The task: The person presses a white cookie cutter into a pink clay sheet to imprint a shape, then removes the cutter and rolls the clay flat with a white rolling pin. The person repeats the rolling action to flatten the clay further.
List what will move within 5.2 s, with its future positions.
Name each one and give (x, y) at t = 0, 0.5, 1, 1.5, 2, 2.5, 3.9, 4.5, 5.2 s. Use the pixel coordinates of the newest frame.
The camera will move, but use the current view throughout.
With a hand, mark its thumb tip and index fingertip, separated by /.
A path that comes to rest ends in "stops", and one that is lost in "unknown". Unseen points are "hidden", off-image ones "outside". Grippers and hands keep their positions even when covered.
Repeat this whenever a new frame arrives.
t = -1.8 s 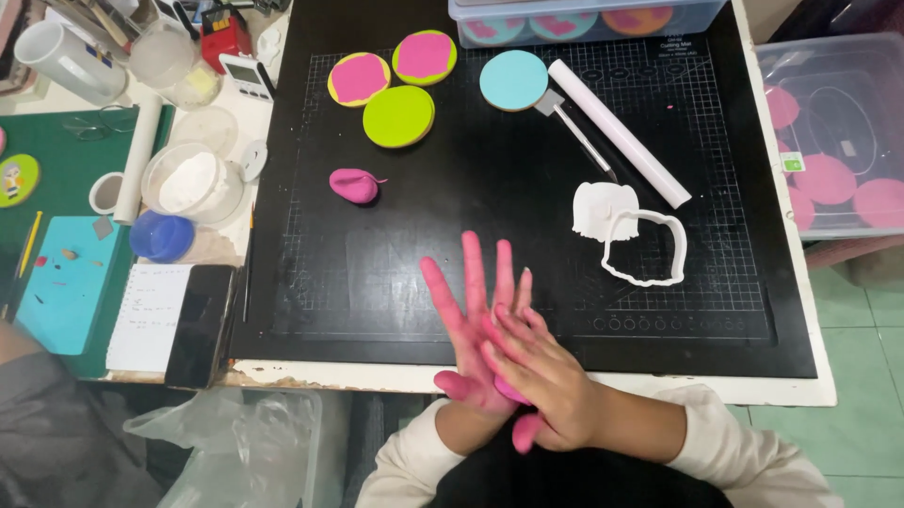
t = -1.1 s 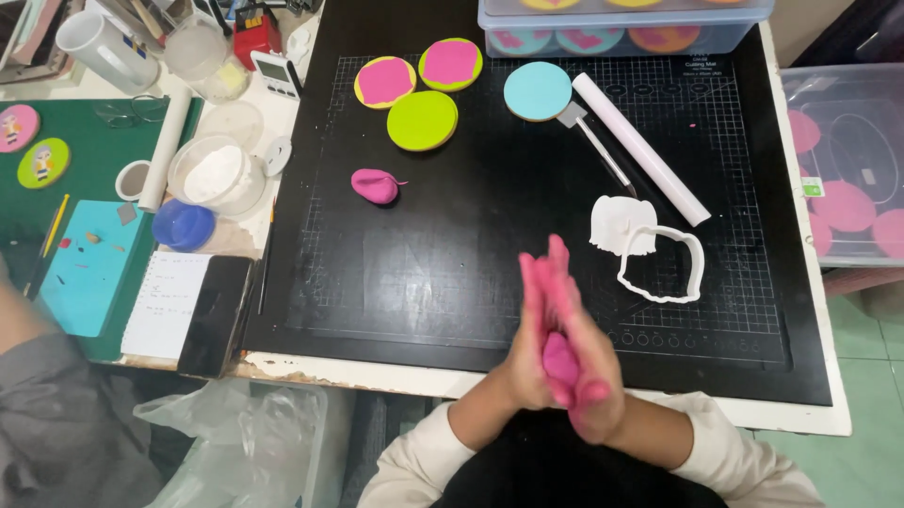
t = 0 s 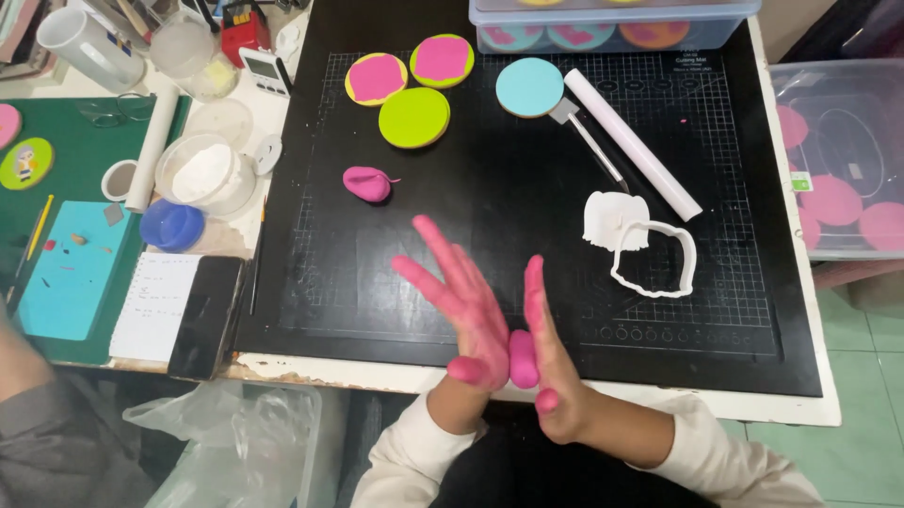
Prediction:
pink clay piece: (523, 358) (517, 341) (522, 315) (503, 256) (516, 247) (516, 260) (519, 254) (521, 220) (534, 244)
white cookie cutter: (653, 260) (653, 260) (653, 260) (653, 260) (679, 234) (684, 98) (692, 92) stops
white rolling pin: (633, 144) (633, 144) (633, 144) (633, 144) (633, 144) (633, 144) (684, 52) (693, 67) (675, 63)
flat white clay cutout: (616, 222) (616, 222) (616, 222) (616, 222) (616, 222) (616, 222) (614, 134) (610, 117) (610, 117)
left hand: (455, 392)/(394, 257) (448, 335)/(423, 234) (492, 333)/(488, 256) (503, 237)/(506, 218) (558, 263)/(541, 190) (592, 271)/(593, 218) (606, 268)/(610, 205) (554, 213)/(541, 163) (572, 278)/(580, 213)
right hand: (547, 408)/(532, 278) (535, 356)/(518, 250) (551, 227)/(546, 163) (561, 225)/(571, 167) (669, 277)/(667, 268) (667, 126)/(676, 103) (675, 111)/(664, 105) (685, 121)/(670, 114) (669, 118)/(661, 101)

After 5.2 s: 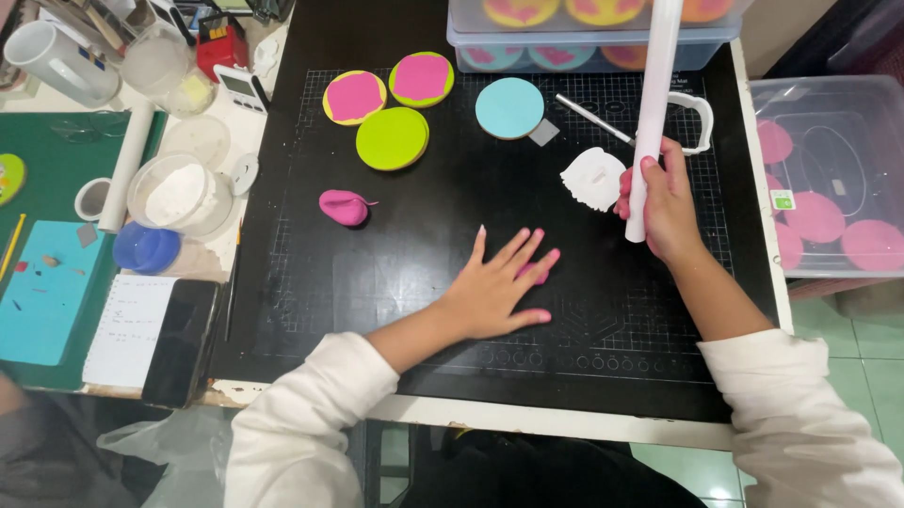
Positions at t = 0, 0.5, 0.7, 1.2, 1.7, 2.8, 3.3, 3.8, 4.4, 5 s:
pink clay piece: (514, 281) (494, 232) (499, 244) (511, 302) (497, 271) (490, 230) (492, 217) stops
white rolling pin: (654, 106) (614, 103) (612, 103) (565, 195) (577, 176) (568, 168) (519, 223) (514, 227) (516, 237) (511, 209)
left hand: (551, 319)/(559, 252) (498, 257)/(488, 207) (491, 259)/(489, 235) (514, 338)/(514, 291) (501, 285)/(488, 246) (469, 245)/(476, 212) (475, 193)/(469, 174) (469, 191)/(475, 151) (469, 215)/(470, 177) (464, 156)/(464, 117)
right hand: (649, 159)/(641, 140) (621, 146)/(619, 134) (612, 166)/(616, 140) (587, 242)/(578, 217) (595, 235)/(595, 207) (596, 235)/(597, 202) (553, 202)/(581, 242) (554, 207)/(565, 211) (562, 224)/(572, 230) (548, 161)/(571, 203)

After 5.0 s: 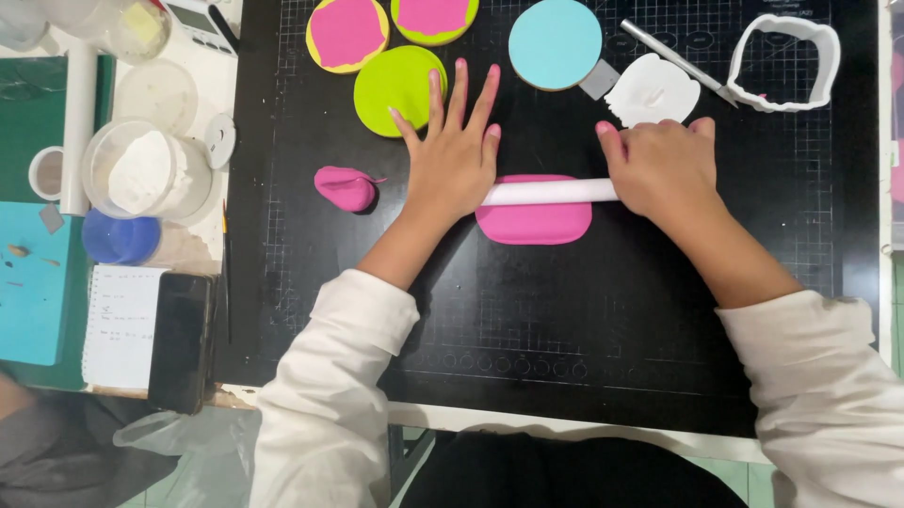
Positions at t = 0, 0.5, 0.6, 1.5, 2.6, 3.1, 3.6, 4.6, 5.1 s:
white rolling pin: (554, 192) (552, 175) (550, 208) (553, 141) (543, 211) (539, 267) (534, 167) (517, 280) (556, 172)
left hand: (495, 124)/(496, 70) (501, 97)/(505, 38) (492, 183)/(487, 136) (493, 68)/(476, 5) (490, 167)/(484, 114) (488, 263)/(486, 210) (476, 176)/(479, 150) (464, 282)/(462, 230) (491, 184)/(495, 148)
right hand: (604, 126)/(628, 178) (588, 114)/(613, 113) (589, 204)/(596, 174) (596, 67)/outside (584, 175)/(600, 131) (574, 276)/(589, 221) (595, 178)/(585, 151) (595, 305)/(548, 282) (628, 171)/(612, 138)

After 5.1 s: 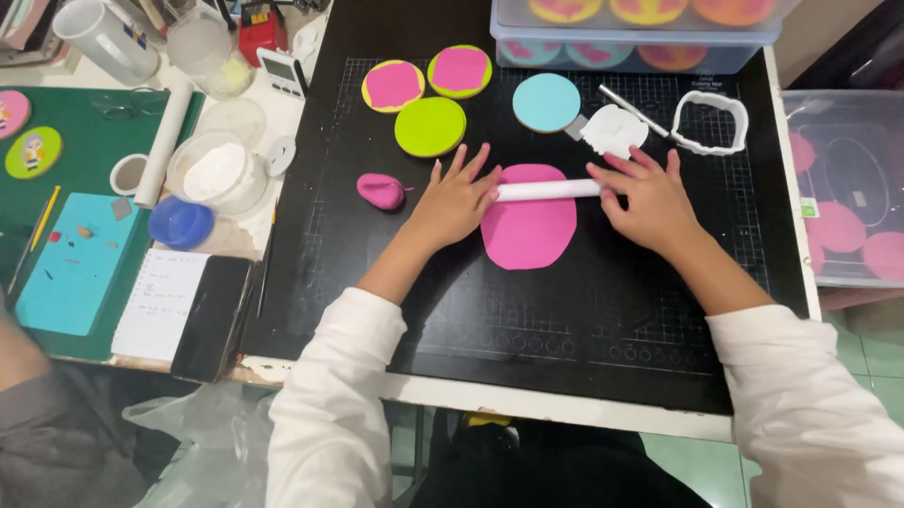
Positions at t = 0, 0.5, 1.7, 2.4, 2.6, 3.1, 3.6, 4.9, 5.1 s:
white rolling pin: (548, 190) (547, 224) (525, 183) (528, 212) (531, 235) (518, 284) (534, 269) (535, 170) (531, 153)
left hand: (498, 194)/(502, 172) (505, 201)/(488, 173) (468, 191)/(473, 177) (496, 167)/(490, 131) (489, 205)/(484, 168) (471, 287)/(467, 249) (473, 282)/(485, 248) (492, 120)/(481, 80) (480, 92)/(472, 49)
right hand: (603, 193)/(589, 170) (584, 215)/(592, 183) (578, 177)/(581, 173) (547, 192)/(561, 155) (551, 242)/(560, 201) (577, 304)/(543, 282) (591, 284)/(572, 257) (563, 102)/(588, 61) (565, 77)/(561, 50)

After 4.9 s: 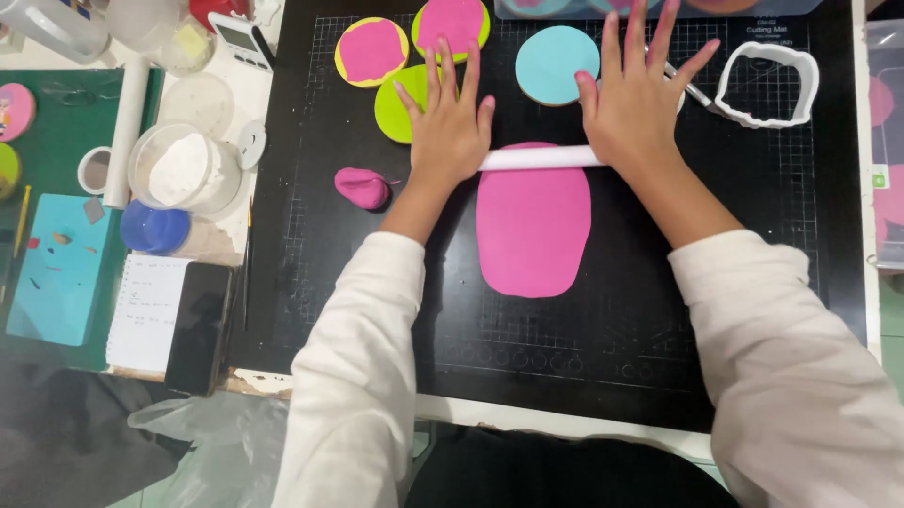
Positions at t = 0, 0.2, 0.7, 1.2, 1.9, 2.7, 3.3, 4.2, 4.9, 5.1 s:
pink clay piece: (534, 220) (534, 220) (534, 220) (533, 211) (546, 252) (522, 283) (513, 251) (561, 349) (517, 282) (516, 282)
white rolling pin: (542, 158) (537, 138) (554, 216) (673, 170) (681, 185) stops
left hand: (490, 95)/(475, 43) (473, 60)/(460, 5) (474, 224)/(477, 179) (531, 141)/(529, 132) (539, 208)/(551, 188) (453, 273)/(512, 273) (458, 284)/(451, 251) (523, 376)/(508, 352) (492, 239)/(487, 224) (484, 220)/(479, 223)
right hand: (578, 72)/(612, 13) (581, 39)/(576, 2) (624, 231)/(619, 199) (724, 211)/(728, 180) (545, 241)/(531, 172) (531, 210)/(508, 193) (534, 181)/(510, 165) (588, 351)/(541, 314) (525, 214)/(508, 196) (524, 221)/(513, 192)

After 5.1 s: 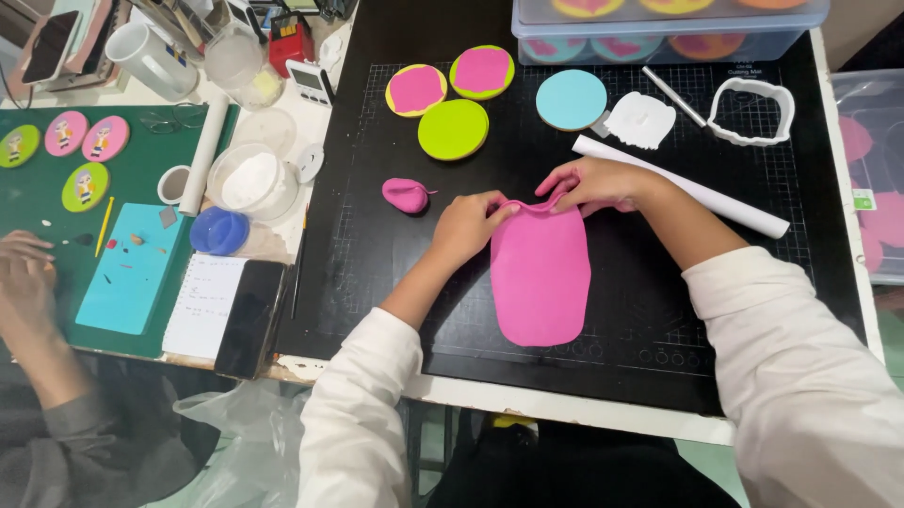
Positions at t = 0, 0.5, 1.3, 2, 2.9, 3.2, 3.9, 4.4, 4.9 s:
white rolling pin: (681, 186) (681, 186) (684, 184) (558, 311) (555, 254) (553, 250) (564, 247) (543, 160) (523, 154)
left hand: (516, 208)/(511, 213) (513, 199)/(501, 193) (512, 227)/(509, 192) (512, 341)/(502, 297) (482, 252)/(499, 230) (514, 247)/(490, 207) (487, 284)/(499, 245) (499, 116)/(468, 72) (479, 135)/(458, 64)
right hand: (550, 213)/(538, 193) (555, 183)/(553, 160) (665, 198)/(670, 163) (579, 321)/(568, 298) (611, 231)/(586, 214) (587, 239)/(611, 196) (613, 258)/(590, 236) (553, 93)/(578, 40) (565, 158)/(545, 139)

